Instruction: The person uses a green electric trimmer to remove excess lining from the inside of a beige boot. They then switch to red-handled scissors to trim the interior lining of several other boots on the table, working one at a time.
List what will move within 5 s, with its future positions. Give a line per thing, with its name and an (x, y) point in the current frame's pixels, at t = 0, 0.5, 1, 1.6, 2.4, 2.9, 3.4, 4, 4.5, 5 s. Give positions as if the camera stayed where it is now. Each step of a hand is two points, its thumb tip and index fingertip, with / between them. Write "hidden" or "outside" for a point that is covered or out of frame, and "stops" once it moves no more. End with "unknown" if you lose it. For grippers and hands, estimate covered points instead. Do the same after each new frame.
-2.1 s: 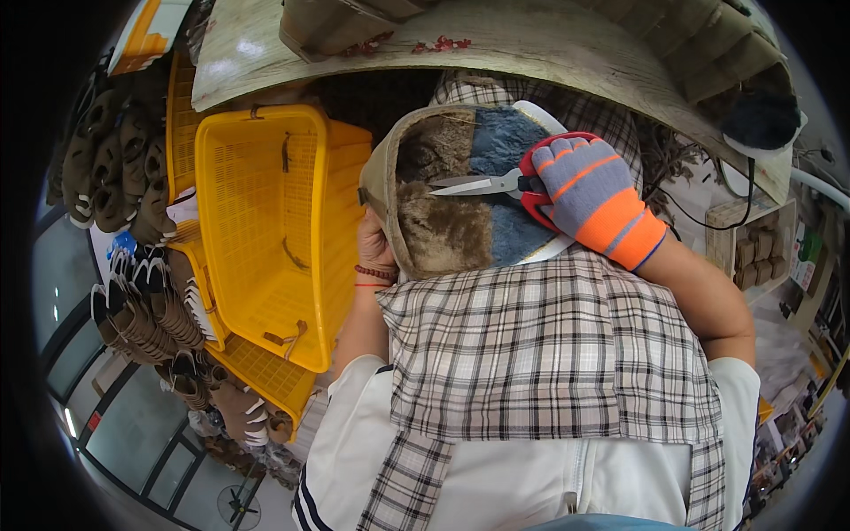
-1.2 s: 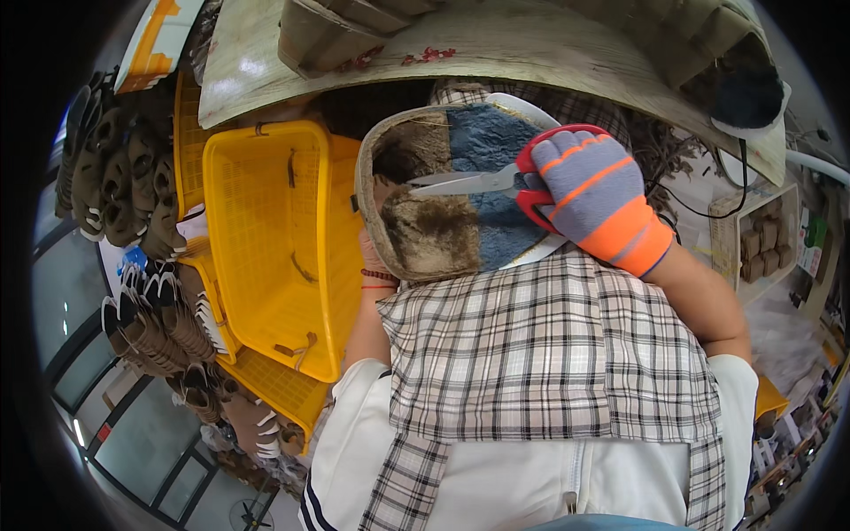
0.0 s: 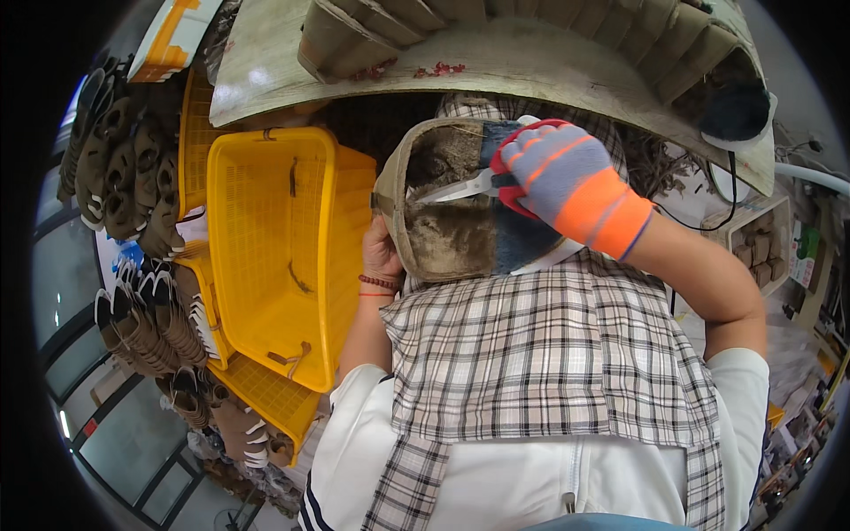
red-handled scissors: (489, 181) (593, 135) (765, 172) (746, 73) (738, 172) (738, 157) (497, 167) (497, 176) (488, 191) (476, 191)
beige fur-lined boot: (462, 199) (598, 129) (769, 188) (740, 92) (734, 113) stops
beige fur-lined boot: hidden outside outside outside outside outside (454, 180) stops
left hand: (380, 213)/(397, 202) (439, 136)/(468, 115) outside outside outside (240, 10)/outside (373, 212)/(390, 201) (379, 219)/(394, 206) stops
right hand: (517, 180)/(519, 160) (549, 203)/(571, 127) (736, 159)/(757, 153) (702, 74)/(705, 47) (729, 167)/(720, 149) (701, 171)/(704, 132) (519, 178)/(520, 157) (518, 182)/(520, 161) (509, 184)/(509, 168) (502, 181)/(500, 175)

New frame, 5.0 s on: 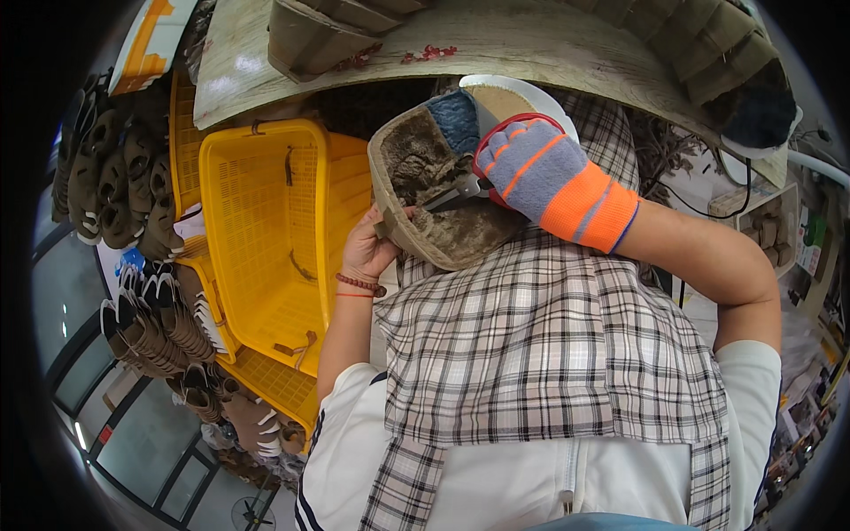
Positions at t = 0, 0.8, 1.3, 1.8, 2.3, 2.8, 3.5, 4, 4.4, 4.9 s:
red-handled scissors: (475, 185) (728, 193) (771, 117) (739, 92) (730, 177) (770, 97) (731, 191) (514, 161) (510, 186) (489, 183)
beige fur-lined boot: (456, 175) (712, 162) (777, 133) (748, 99) (753, 151) (774, 106) (763, 91) stops
beige fur-lined boot: hidden hidden hidden hidden outside hidden (477, 147) (466, 180) stops
nested stack of beige boots: (631, 19) (631, 19) (631, 19) outside outside stops
left hand: (381, 212)/(393, 199) (579, 80)/(589, 83) outside outside unknown
right hand: (503, 174)/(501, 166) (667, 191)/(701, 134) (747, 96)/(762, 90) (720, 74)/(719, 71) (726, 163)/(723, 149) (733, 71)/(741, 65) (710, 158)/(719, 139) (532, 178)/(537, 154) (532, 195)/(535, 168) (517, 170)/(520, 159)

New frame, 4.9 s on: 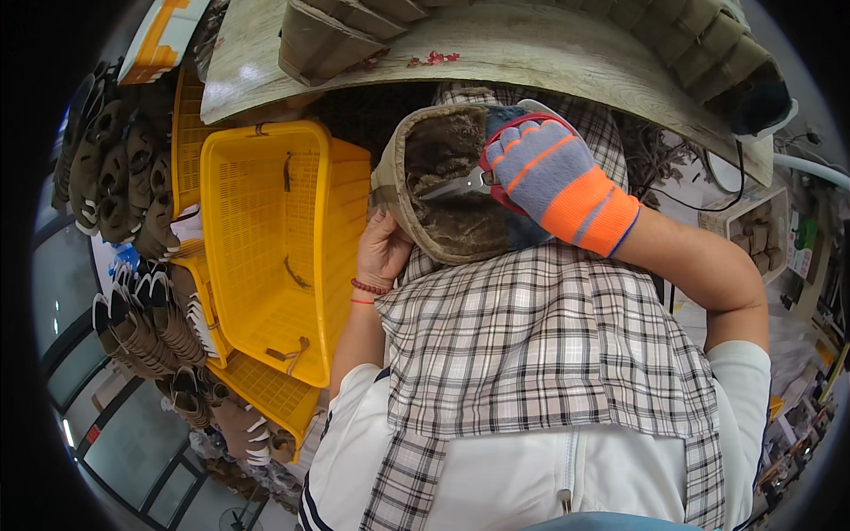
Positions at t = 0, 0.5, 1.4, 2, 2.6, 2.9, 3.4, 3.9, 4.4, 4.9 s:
red-handled scissors: (481, 182) (534, 155) (799, 198) (775, 62) (756, 69) (753, 67) hidden hidden (688, 5) (653, 24)
beige fur-lined boot: (458, 183) (465, 181) (801, 191) (782, 102) (769, 108) (761, 105) outside outside outside outside
nested stack of beige boots: (611, 13) (611, 13) (611, 13) outside outside outside outside outside outside outside
left hand: (389, 212)/(402, 195) (388, 211)/(400, 189) outside outside (289, 94)/(284, 99) (284, 59)/(297, 47) (235, 16)/(255, 5) (227, 4)/outside (232, 5)/outside outside
right hand: (508, 170)/(510, 160) (546, 185)/(557, 140) (773, 160)/(784, 168) (725, 46)/(724, 32) (718, 55)/(729, 45) (725, 61)/(719, 47) outside outside (681, 11)/(681, 19) (666, 54)/(675, 42)

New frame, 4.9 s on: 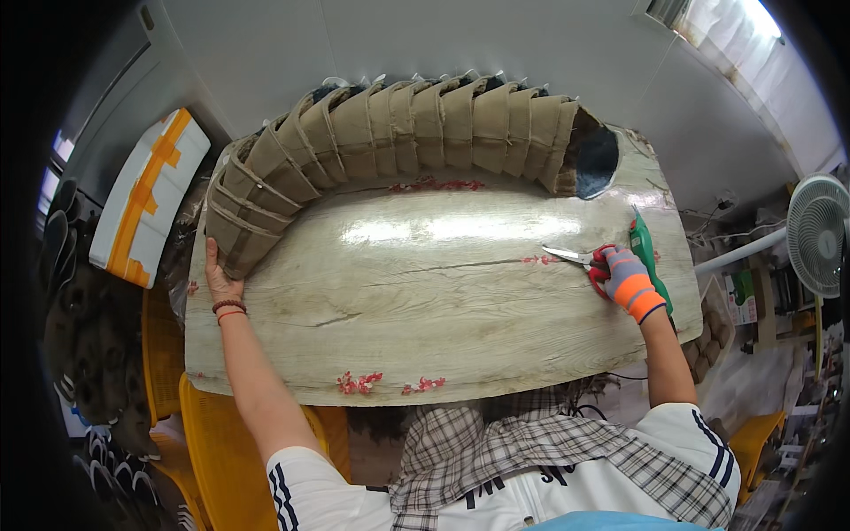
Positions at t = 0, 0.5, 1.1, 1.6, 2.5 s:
beige fur-lined boot: (582, 157) (582, 157) (585, 122) (580, 136) (578, 142)
nested stack of beige boots: (398, 129) (389, 132) (374, 131) (369, 127) (382, 127)
left hand: (209, 240)/(223, 229) (208, 245)/(222, 233) (212, 192)/(207, 181) (220, 185)/(199, 195) (273, 129)/(262, 105)
right hand: (598, 277)/(604, 259) (578, 186)/(584, 178) (529, 110)/(530, 98) (553, 135)/(552, 125) (555, 161)/(560, 151)

